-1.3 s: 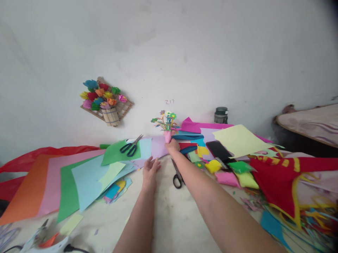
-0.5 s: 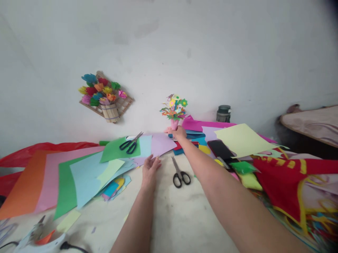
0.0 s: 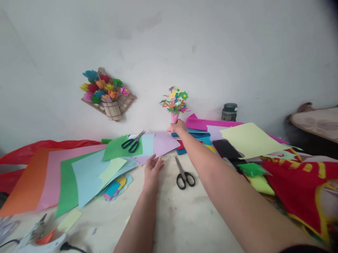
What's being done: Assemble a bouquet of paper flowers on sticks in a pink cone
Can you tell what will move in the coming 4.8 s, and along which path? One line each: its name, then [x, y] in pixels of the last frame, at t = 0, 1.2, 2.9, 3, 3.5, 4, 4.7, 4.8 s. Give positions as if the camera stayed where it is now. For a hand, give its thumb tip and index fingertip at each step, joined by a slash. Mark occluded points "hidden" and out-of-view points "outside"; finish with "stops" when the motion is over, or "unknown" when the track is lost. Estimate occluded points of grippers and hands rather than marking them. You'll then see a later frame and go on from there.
paper flower bouquet in pink cone: [175, 105] [167, 112] stops
left hand: [161, 157]/[156, 155] [161, 158]/[156, 155] [163, 158]/[161, 161] [164, 158]/[162, 163] [159, 177]/[164, 179] [172, 203]/[169, 204] [94, 197]/[104, 214] [85, 195]/[96, 215]
right hand: [171, 124]/[174, 123] [167, 130]/[169, 128] unknown

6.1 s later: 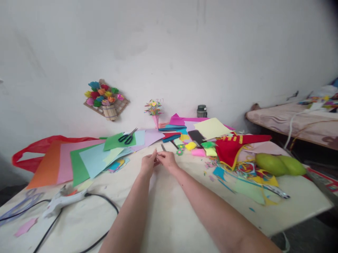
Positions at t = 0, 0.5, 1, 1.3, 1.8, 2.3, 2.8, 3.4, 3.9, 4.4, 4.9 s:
green paper flower with yellow center: [181, 147] [181, 147] [181, 147] [181, 147] [181, 147] [175, 144] [156, 151] [156, 150] [150, 151] [147, 153] [147, 153]
lilac paper flower: hidden hidden hidden hidden hidden [171, 143] [160, 151] [160, 151] [155, 152] [153, 151] [153, 151]
left hand: [159, 149]/[158, 157] [168, 150]/[172, 151] [163, 150]/[163, 158] [163, 150]/[162, 159] [158, 148]/[160, 160] [158, 149]/[159, 151] [158, 150]/[157, 154] [153, 149]/[153, 151] [149, 149]/[149, 152] [145, 153]/[144, 151] [145, 156]/[143, 150]
right hand: [157, 156]/[154, 156] [171, 147]/[168, 151] [194, 139]/[193, 139] [189, 142]/[187, 141] [183, 149]/[181, 150] [175, 144]/[172, 142] [161, 151]/[160, 152] [160, 150]/[161, 151] [156, 150]/[156, 151] [155, 149]/[156, 149] [179, 148]/[178, 148]

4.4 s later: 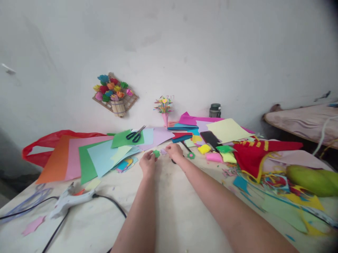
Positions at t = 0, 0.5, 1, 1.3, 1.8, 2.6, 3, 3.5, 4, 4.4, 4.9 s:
black-handled scissors: [173, 158] [173, 158] [173, 158] [173, 158] [173, 158] [175, 155] [181, 149] [186, 151] stops
green paper flower with pink center: [191, 155] [191, 155] [189, 154] [187, 147] [169, 148] [166, 151] stops
left hand: [154, 154]/[153, 151] [155, 157]/[152, 150] [154, 157]/[152, 150] [154, 157]/[152, 151] [155, 157]/[156, 152] [154, 158]/[155, 152] [155, 157]/[151, 149] [159, 154]/[151, 147] [155, 149]/[154, 151] [159, 151]/[159, 156] [161, 151]/[160, 156]
right hand: [165, 149]/[166, 150] [192, 150]/[190, 150] [191, 157]/[193, 154] [187, 148]/[189, 152] [171, 148]/[168, 147] [176, 157]/[176, 153] [184, 154]/[182, 151] [162, 152]/[161, 153] [163, 150]/[161, 150] [163, 153]/[159, 155] [162, 148]/[163, 153]

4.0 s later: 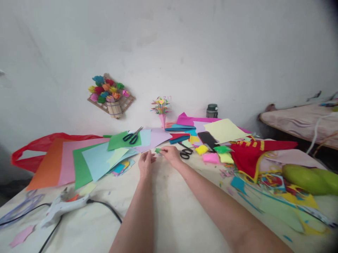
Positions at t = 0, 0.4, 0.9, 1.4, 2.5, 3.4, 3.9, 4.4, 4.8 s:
green paper flower with yellow center: [158, 150] [157, 157] [160, 153] [159, 155] [157, 152] [165, 148] hidden hidden hidden
left hand: [152, 151]/[151, 152] [156, 153]/[156, 158] [159, 153]/[158, 157] [157, 152]/[157, 157] [154, 151]/[154, 156] [158, 158]/[159, 154] [159, 158]/[162, 155] [155, 157]/[157, 153] [153, 152]/[155, 153]
right hand: [160, 152]/[159, 152] [160, 155]/[157, 156] [159, 149]/[161, 154] [158, 152]/[161, 155] [158, 150]/[158, 154] [168, 144]/[166, 147] [164, 155]/[163, 153] [161, 151]/[160, 153] [157, 149]/[156, 152]

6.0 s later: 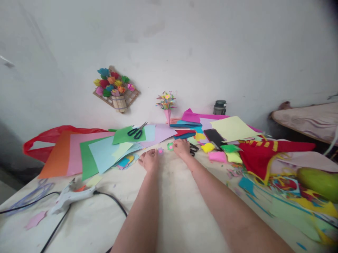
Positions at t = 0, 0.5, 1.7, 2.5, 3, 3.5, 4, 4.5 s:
left hand: [157, 150]/[157, 152] [160, 149]/[161, 152] [170, 153]/[168, 161] [167, 171]/[165, 173] [166, 172]/[166, 172] [159, 168]/[155, 174] [159, 164]/[160, 170] [154, 154]/[158, 162]
right hand: [174, 145]/[173, 148] [175, 148]/[174, 149] [170, 155]/[166, 160] [166, 170]/[165, 169] [165, 174]/[169, 172] [167, 169]/[170, 169] [167, 164]/[171, 170] [171, 158]/[169, 154]

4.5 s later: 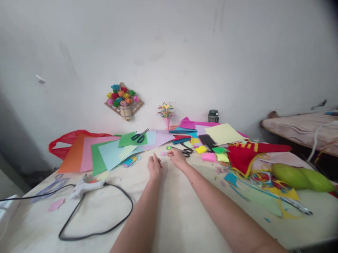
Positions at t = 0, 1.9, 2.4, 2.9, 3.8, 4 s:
left hand: [155, 153]/[158, 160] [153, 150]/[157, 155] [151, 150]/[155, 153] [153, 150]/[156, 152] [158, 144]/[157, 144] [160, 140]/[159, 139]

